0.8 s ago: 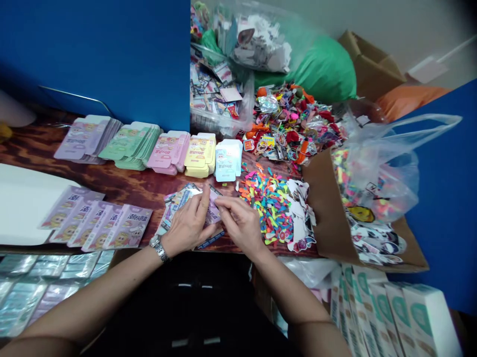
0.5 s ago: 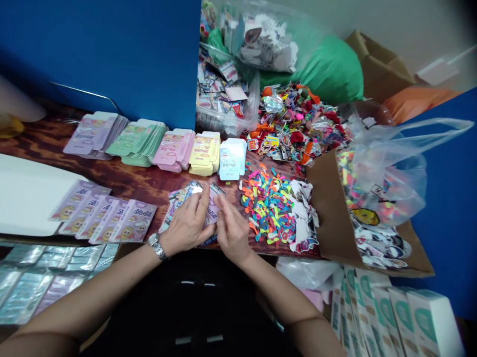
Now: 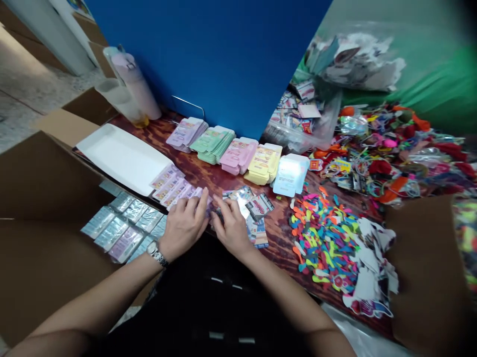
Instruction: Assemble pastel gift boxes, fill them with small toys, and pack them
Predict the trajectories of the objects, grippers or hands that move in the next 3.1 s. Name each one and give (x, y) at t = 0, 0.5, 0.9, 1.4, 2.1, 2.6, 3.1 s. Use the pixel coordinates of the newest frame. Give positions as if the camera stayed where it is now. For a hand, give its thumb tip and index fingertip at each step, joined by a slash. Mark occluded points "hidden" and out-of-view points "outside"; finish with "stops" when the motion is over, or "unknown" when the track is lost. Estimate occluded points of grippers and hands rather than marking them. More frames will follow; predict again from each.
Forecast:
small purple gift box: (209, 207) (195, 209) (207, 182) (212, 181) (165, 152) (105, 125) (110, 131)
row of purple gift boxes: (177, 189) (177, 193) (182, 185) (192, 186) (145, 165) (91, 137) (97, 142)
left hand: (207, 218)/(208, 191) (169, 181)/(164, 167) (173, 201)/(160, 170) (186, 203)/(185, 182) (145, 183)/(134, 161) (89, 147)/(72, 132) (101, 153)/(68, 136)
right hand: (215, 213)/(213, 196) (199, 221)/(209, 198) (207, 196)/(216, 171) (208, 196)/(201, 183) (169, 174)/(159, 145) (113, 136)/(104, 113) (121, 145)/(111, 120)

